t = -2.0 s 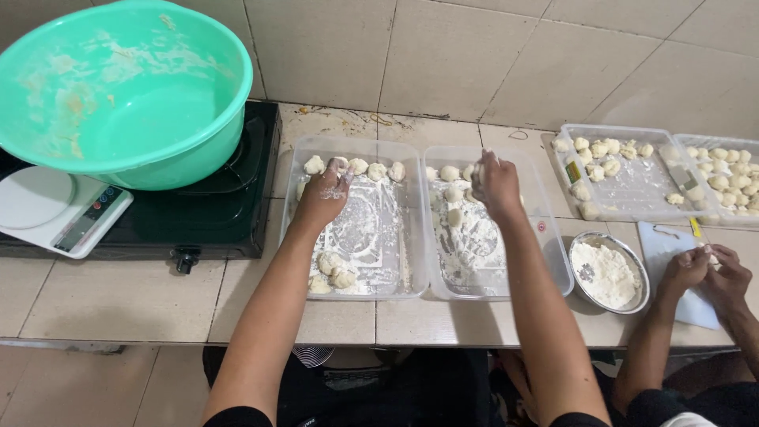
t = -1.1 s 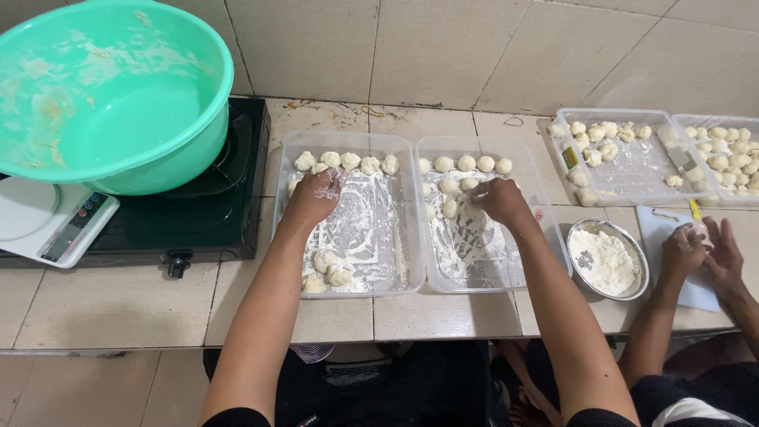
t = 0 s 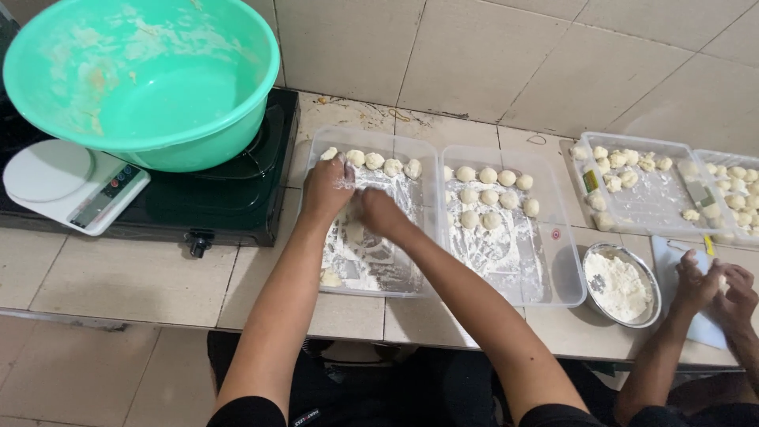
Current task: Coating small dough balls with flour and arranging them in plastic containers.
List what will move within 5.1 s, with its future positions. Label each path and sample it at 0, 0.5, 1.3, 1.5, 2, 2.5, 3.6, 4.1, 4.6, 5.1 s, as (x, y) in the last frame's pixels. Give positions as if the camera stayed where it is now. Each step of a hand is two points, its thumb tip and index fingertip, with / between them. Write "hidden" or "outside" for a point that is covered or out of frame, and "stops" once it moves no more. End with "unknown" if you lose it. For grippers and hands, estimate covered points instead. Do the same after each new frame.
flour-coated dough lump: (362, 202) (367, 170) (374, 171) (374, 171) (374, 171) (374, 171) (374, 171) hidden hidden hidden
pale dough ball: hidden hidden (334, 234) (341, 242) (381, 252) (353, 259) (383, 233) (389, 180) (372, 178) (362, 188)
left hand: (344, 167)/(345, 174) (345, 168)/(345, 177) (339, 160)/(337, 169) (339, 160)/(338, 170) (344, 165)/(342, 173) (345, 165)/(343, 173) (348, 172)/(348, 178) (367, 166)/(366, 173) (377, 172)/(381, 171) (372, 159)/(376, 166)
right hand: (361, 220)/(366, 210) (361, 200)/(360, 184) (335, 234)/(334, 235) (355, 257)/(351, 258) (393, 256)/(387, 259) (364, 280)/(353, 267) (390, 243)/(386, 241) (391, 179)/(386, 172) (368, 190)/(365, 174) (365, 199)/(366, 183)

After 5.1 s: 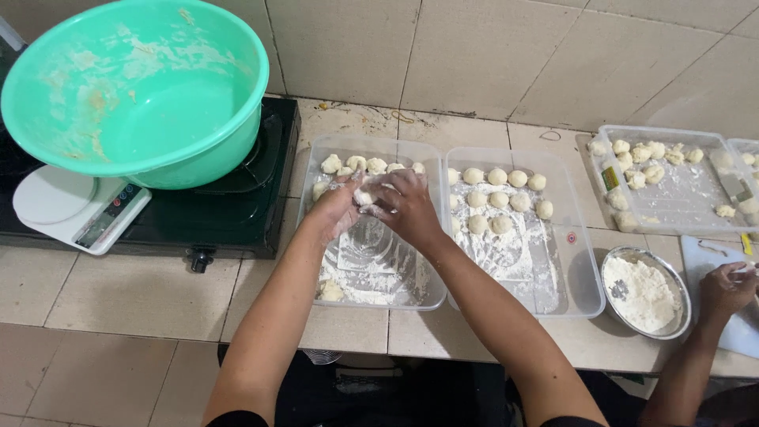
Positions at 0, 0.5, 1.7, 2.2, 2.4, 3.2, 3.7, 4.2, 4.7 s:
pale dough ball: (364, 197) (374, 192) (359, 192) (367, 199) (370, 200) (378, 187) (372, 194) (366, 191) (369, 202)
left hand: (373, 167)/(378, 173) (379, 187)/(382, 189) (372, 164)/(373, 181) (355, 181)/(357, 198) (350, 184)/(352, 195) (373, 173)/(356, 182) (366, 179)/(370, 195) (352, 176)/(349, 192) (368, 189)/(360, 194)
right hand: (369, 208)/(369, 192) (373, 199)/(389, 176) (379, 195)/(385, 172) (370, 207)/(367, 190) (371, 209)/(381, 185) (381, 194)/(393, 165) (378, 190)/(379, 182) (378, 196)/(370, 184) (375, 202)/(397, 183)

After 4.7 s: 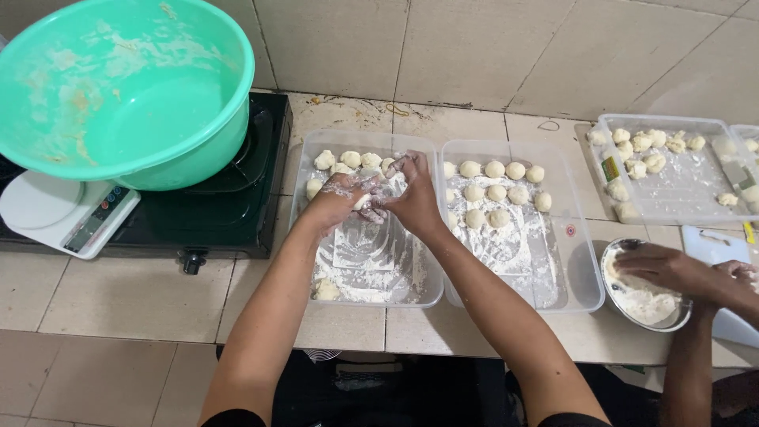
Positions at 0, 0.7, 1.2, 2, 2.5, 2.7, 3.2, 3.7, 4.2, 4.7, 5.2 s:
left hand: (361, 186)/(354, 190) (349, 170)/(356, 183) (333, 172)/(343, 189) (346, 182)/(353, 189) (334, 150)/(372, 174) (349, 159)/(359, 171) (367, 180)/(372, 180) (360, 163)/(358, 172) (365, 172)/(368, 167) (361, 173)/(352, 175) (358, 172)/(360, 168)
right hand: (368, 199)/(391, 179) (375, 187)/(382, 177) (361, 204)/(355, 188) (369, 195)/(386, 171) (356, 208)/(360, 174) (363, 199)/(370, 190) (365, 197)/(376, 190) (362, 196)/(363, 184) (372, 183)/(378, 178) (363, 203)/(363, 193) (365, 197)/(378, 177)

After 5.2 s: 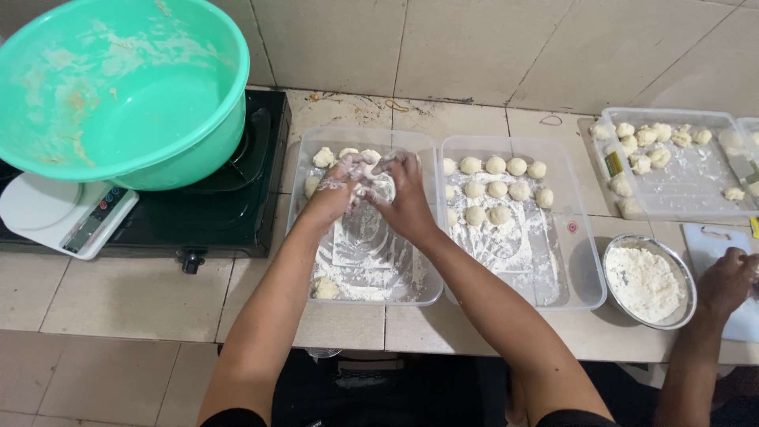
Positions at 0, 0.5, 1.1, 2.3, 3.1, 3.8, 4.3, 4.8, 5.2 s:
pale dough ball: (361, 189) (357, 195) (364, 186) (377, 188) (365, 194) (350, 178) (358, 179) (360, 173) (368, 171)
left hand: (357, 170)/(359, 165) (349, 166)/(359, 165) (357, 186)/(355, 175) (383, 174)/(371, 178) (348, 174)/(354, 183) (345, 156)/(360, 170) (348, 161)/(365, 167) (334, 168)/(341, 181) (371, 161)/(365, 148)
right hand: (364, 195)/(377, 174) (354, 207)/(357, 191) (363, 198)/(375, 164) (363, 195)/(372, 184) (370, 189)/(371, 181) (359, 199)/(363, 171) (367, 190)/(366, 172) (369, 178)/(365, 166) (375, 178)/(375, 161)

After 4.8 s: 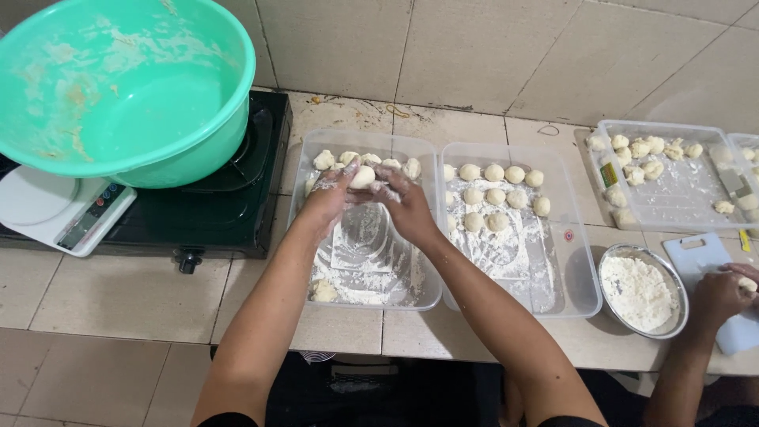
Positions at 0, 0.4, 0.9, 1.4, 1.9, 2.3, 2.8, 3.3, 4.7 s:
pale dough ball: (362, 178) (370, 176) (376, 176) (377, 175) (386, 179) (375, 211) (372, 228) (370, 223) (522, 215)
left hand: (336, 173)/(342, 185) (374, 166)/(368, 154) (373, 173)/(379, 162) (366, 168)/(373, 174) (359, 190)/(368, 195) (363, 202)/(383, 214) (373, 218)/(376, 217) (353, 226)/(356, 223) (334, 257)/(337, 227)
right hand: (371, 184)/(368, 171) (377, 184)/(377, 167) (388, 177)/(379, 168) (373, 187)/(381, 171) (394, 189)/(398, 174) (381, 220)/(387, 205) (374, 226)/(372, 222) (378, 241)/(382, 199) (513, 223)/(521, 215)

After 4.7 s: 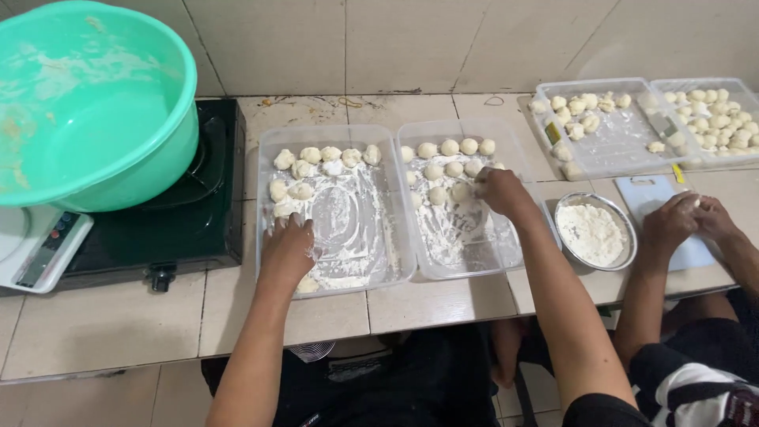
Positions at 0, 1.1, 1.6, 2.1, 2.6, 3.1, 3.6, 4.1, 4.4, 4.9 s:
rough dough lump: hidden (289, 248) (317, 226) (367, 254) (341, 262) (341, 194) (314, 263) (348, 187) (330, 183) (332, 178)
left hand: (309, 255)/(307, 226) (298, 254)/(300, 254) (327, 233)/(324, 231) (334, 233)/(340, 208) (311, 222)/(315, 213) (317, 221)/(321, 210) (306, 207)/(309, 190) (324, 208)/(323, 170) (318, 199)/(323, 158) (330, 199)/(334, 181)
right hand: (474, 195)/(480, 186) (359, 257)/(346, 238) (318, 249)/(318, 205) (382, 255)/(384, 259) (356, 273)/(354, 274) (348, 207)/(346, 205) (324, 274)/(329, 275) (354, 180)/(349, 170) (337, 175)/(331, 175) (341, 181)/(344, 172)

